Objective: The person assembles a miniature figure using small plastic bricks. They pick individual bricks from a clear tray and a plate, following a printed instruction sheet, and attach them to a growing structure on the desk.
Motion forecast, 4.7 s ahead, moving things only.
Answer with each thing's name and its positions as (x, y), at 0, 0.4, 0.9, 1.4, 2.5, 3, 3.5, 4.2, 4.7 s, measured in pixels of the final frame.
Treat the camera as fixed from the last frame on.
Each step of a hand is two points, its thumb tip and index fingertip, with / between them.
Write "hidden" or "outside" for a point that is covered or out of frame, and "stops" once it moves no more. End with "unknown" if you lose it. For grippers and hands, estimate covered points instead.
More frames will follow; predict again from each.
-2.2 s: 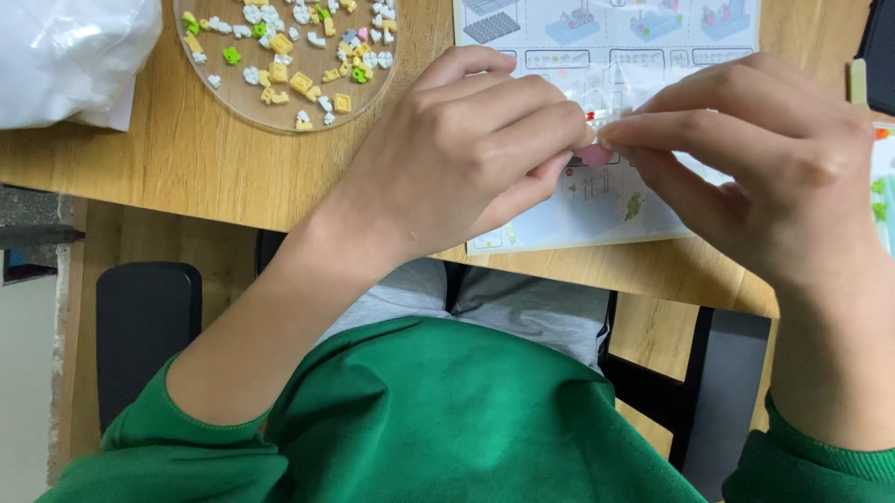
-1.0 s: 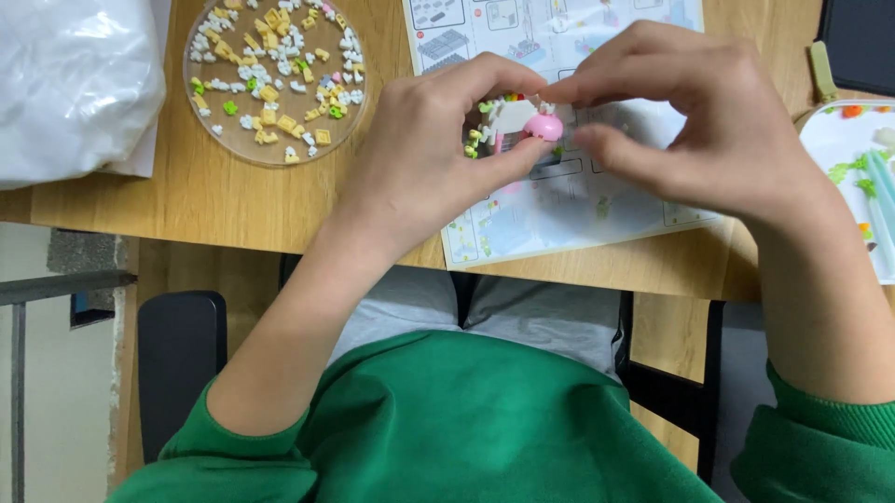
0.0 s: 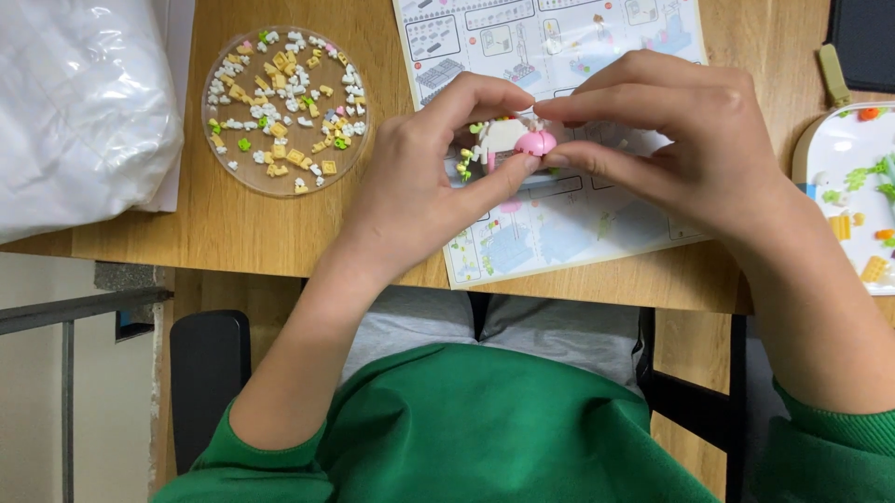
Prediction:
miniature brick model with pink dome: (515, 149) (517, 150) (515, 148) (516, 146) (516, 150) (518, 171) (502, 142) (528, 108) (528, 108)
left hand: (535, 154)/(526, 110) (533, 155)/(531, 114) (532, 152)/(540, 120) (534, 153)/(540, 116) (528, 156)/(518, 117) (531, 184)/(544, 139) (511, 136)/(506, 103) (526, 129)/(521, 106) (522, 141)/(516, 107)
right hand: (552, 158)/(544, 110) (551, 156)/(544, 113) (543, 158)/(558, 131) (543, 156)/(552, 131) (542, 169)/(550, 111) (559, 183)/(579, 133) (564, 175)/(585, 169) (544, 143)/(546, 125) (558, 130)/(543, 121)

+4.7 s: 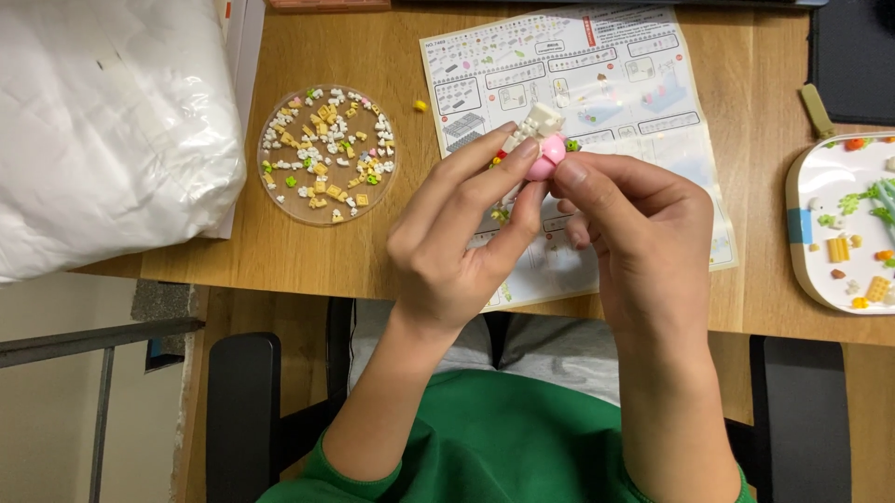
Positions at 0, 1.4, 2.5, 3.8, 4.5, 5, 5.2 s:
miniature brick model with pink dome: (537, 148) (546, 151) (529, 151) (531, 142) (526, 142) (527, 132) (525, 129)
small pink curved brick: hidden (540, 181) (540, 181) (524, 166) (545, 167) (519, 151) (520, 146)
left hand: (532, 175)/(526, 147) (518, 181)/(534, 158) (501, 171)/(510, 144) (502, 166)/(509, 134) stops
right hand: (563, 165)/(551, 158) (554, 158)/(555, 162) (545, 173)/(551, 158) (527, 164)/(533, 174) (548, 167)/(566, 166) (524, 155)/(602, 129) (529, 151)/(601, 124)

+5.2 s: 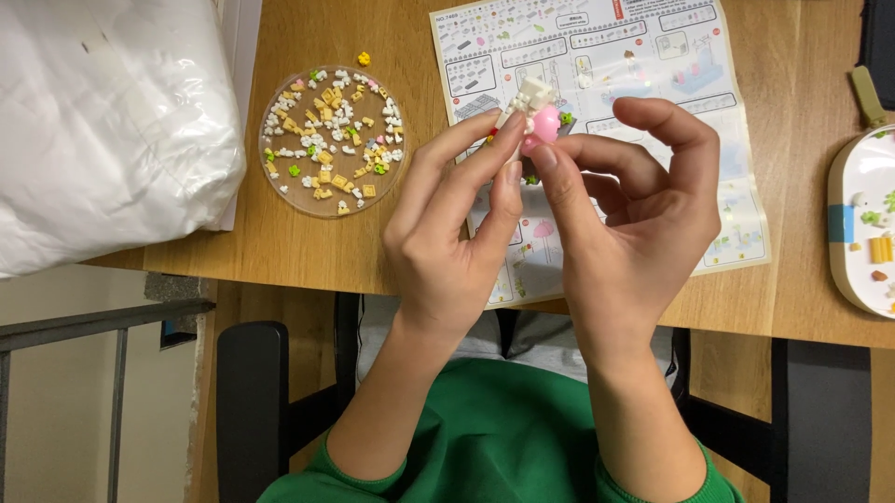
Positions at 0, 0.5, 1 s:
small pink curved brick: (529, 144) (539, 137) (547, 140)

